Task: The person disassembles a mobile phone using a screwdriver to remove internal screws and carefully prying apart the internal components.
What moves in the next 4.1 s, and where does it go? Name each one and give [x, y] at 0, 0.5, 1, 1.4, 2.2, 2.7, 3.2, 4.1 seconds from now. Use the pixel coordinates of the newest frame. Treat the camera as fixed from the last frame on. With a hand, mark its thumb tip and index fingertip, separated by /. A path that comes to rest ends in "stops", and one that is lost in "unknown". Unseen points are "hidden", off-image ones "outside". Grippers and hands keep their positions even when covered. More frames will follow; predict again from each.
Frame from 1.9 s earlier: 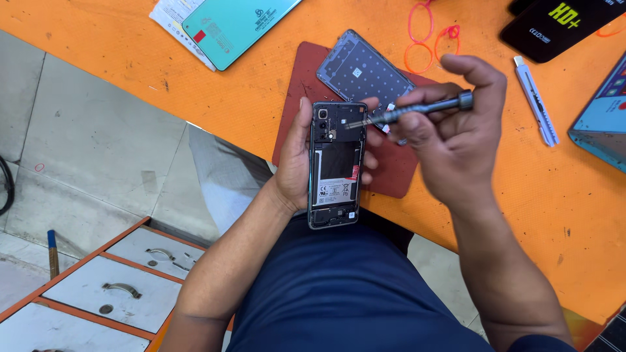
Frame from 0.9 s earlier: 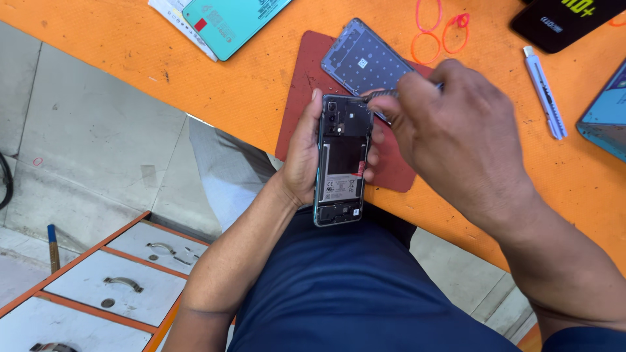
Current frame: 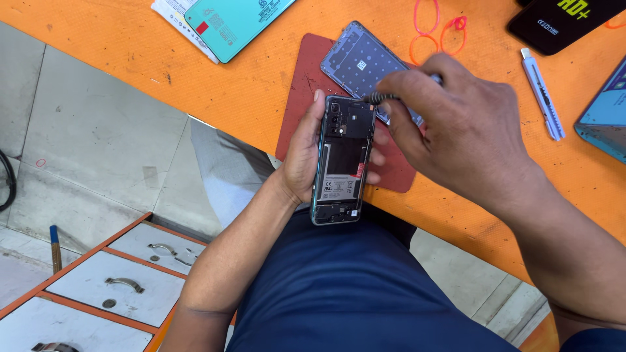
opened phone with exposed battery: [343, 160] [343, 160] [344, 160] [349, 155] [344, 129] [350, 126] [356, 119] [377, 146]
precision screwdriver: [396, 93] [408, 91] [439, 89] [455, 100] [468, 159] stops
black phone midframe: [345, 144] [345, 143] [347, 144] [349, 138] [341, 119] [347, 117] [366, 116] [401, 147]
left hand: [312, 92]/[376, 114] [311, 93]/[379, 113] [308, 91]/[380, 108] [303, 82]/[389, 86] [273, 84]/[360, 59] [281, 77]/[364, 58] [339, 93]/[364, 51] [403, 101]/[377, 66]
right hand: [382, 106]/[383, 89] [385, 106]/[389, 80] [420, 105]/[426, 100] [428, 111]/[442, 103] [344, 191]/[376, 118] [352, 181]/[384, 106] [385, 160]/[394, 96] [364, 80]/[386, 73]

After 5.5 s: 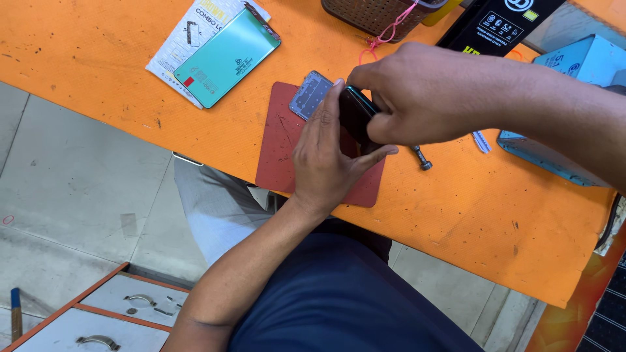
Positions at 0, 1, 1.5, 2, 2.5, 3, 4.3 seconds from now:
opened phone with exposed battery: [358, 119] [318, 135] [307, 134] [324, 140] [317, 138] [320, 137] [320, 164]
black phone midframe: [364, 102] [340, 121] [341, 129] [342, 147] [351, 154] [348, 159] [372, 101]
left hand: [393, 151]/[336, 83] [277, 112]/[318, 86] [285, 103]/[318, 90] [302, 103]/[337, 103] [266, 97]/[339, 99] [273, 97]/[340, 99] [273, 118]/[338, 116]
right hand: [375, 129]/[379, 107] [353, 155]/[345, 105] [340, 184]/[354, 108] [346, 136]/[342, 136] [354, 139]/[348, 140] [351, 145]/[347, 145] [357, 129]/[363, 112]

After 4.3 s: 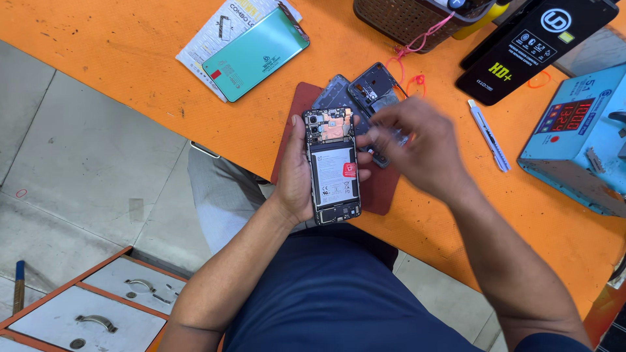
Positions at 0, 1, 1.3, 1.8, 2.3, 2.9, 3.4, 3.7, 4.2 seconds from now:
opened phone with exposed battery: [333, 166] [343, 173] [335, 169] [319, 158] [324, 158] [313, 156] [321, 150] [404, 162] [404, 206]
left hand: [290, 116]/[355, 119] [312, 125]/[366, 129] [294, 120]/[360, 122] [265, 124]/[336, 106] [282, 137]/[336, 108] [256, 124]/[327, 103] [273, 138]/[323, 104] [360, 189]/[354, 129] [353, 149]/[419, 173]
right hand: [373, 134]/[381, 118] [361, 156]/[365, 149] [372, 161]/[379, 157] [362, 202]/[361, 199] [354, 198]/[357, 189] [365, 193]/[358, 194] [355, 210]/[364, 173] [443, 179]/[445, 158] [440, 209]/[436, 199]

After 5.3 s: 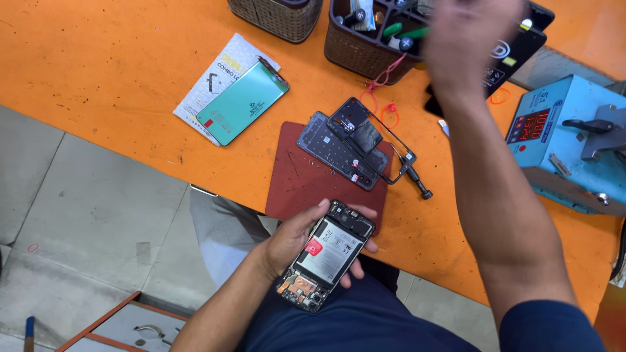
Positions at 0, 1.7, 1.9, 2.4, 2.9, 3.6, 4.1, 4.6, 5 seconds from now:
opened phone with exposed battery: [326, 256] [324, 258] [326, 260] [327, 260] [326, 269] [329, 270] stops
metal tweezers: hidden hidden [437, 211] [458, 209] [424, 227] [416, 235] [418, 209] [409, 202] [403, 200]
left hand: [326, 198]/[373, 214] [329, 206]/[371, 226] [333, 207]/[374, 228] [338, 209]/[377, 230] [340, 216]/[373, 244] [345, 218]/[369, 258] [346, 222]/[376, 250] [347, 223]/[380, 247] [350, 227]/[381, 256]

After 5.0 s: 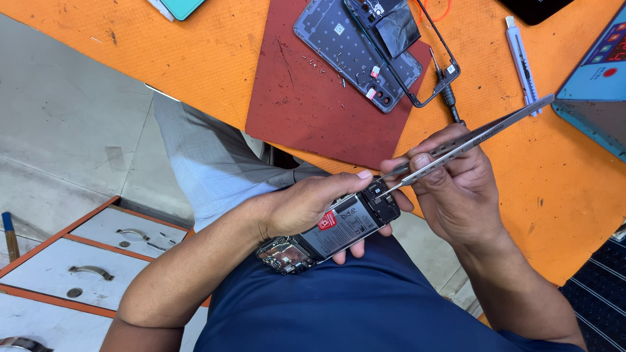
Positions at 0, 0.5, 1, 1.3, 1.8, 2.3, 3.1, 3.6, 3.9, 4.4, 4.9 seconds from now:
opened phone with exposed battery: [330, 225] [329, 225] [327, 224] [327, 226] [329, 226] [330, 224] [331, 227] [330, 218] [327, 220] [323, 210] [431, 141]
metal tweezers: [460, 148] [494, 176] [490, 190] [475, 160] [458, 143] [485, 159] [441, 140] [480, 122] [498, 129] stops
left hand: [364, 171]/[396, 210] [362, 169]/[394, 212] [363, 170]/[384, 218] [362, 170]/[395, 206] [364, 174]/[397, 209] [366, 169]/[400, 209] [366, 170]/[392, 214] [363, 159]/[404, 192] [359, 157]/[380, 203] [337, 136]/[389, 172] [419, 172]/[384, 88]
right hand: [428, 163]/[422, 155] [429, 179]/[435, 166] [414, 182]/[426, 172] [421, 170]/[425, 162] [423, 161]/[416, 153] [440, 169]/[438, 159] [427, 162]/[415, 157] [478, 155]/[488, 145] [371, 180]/[377, 165] [476, 179]/[469, 183] [445, 182]/[450, 155]

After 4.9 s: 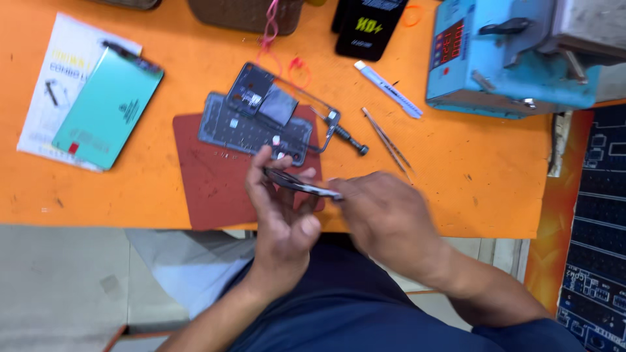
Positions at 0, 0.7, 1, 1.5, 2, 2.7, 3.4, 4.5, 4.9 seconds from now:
opened phone with exposed battery: [303, 185] outside outside outside hidden hidden hidden hidden hidden
black phone with HD+ screen protector: [372, 18] [372, 18] [372, 18] outside [327, 125] [265, 202] [263, 207] stops
left hand: [310, 209]/[266, 155] [259, 221]/[265, 194] [261, 222]/[266, 196] [258, 228]/[260, 201] [212, 199]/[272, 176] [188, 181]/[277, 170] [189, 184]/[275, 176] [184, 190]/[273, 173] [180, 189]/[271, 176]
right hand: [349, 202]/[337, 182] outside [515, 77]/[536, 45] [379, 24]/[418, 5] [341, 155]/[330, 134] [291, 230]/[275, 214] [307, 221]/[282, 209] [305, 217]/[292, 218] [304, 219]/[287, 216]

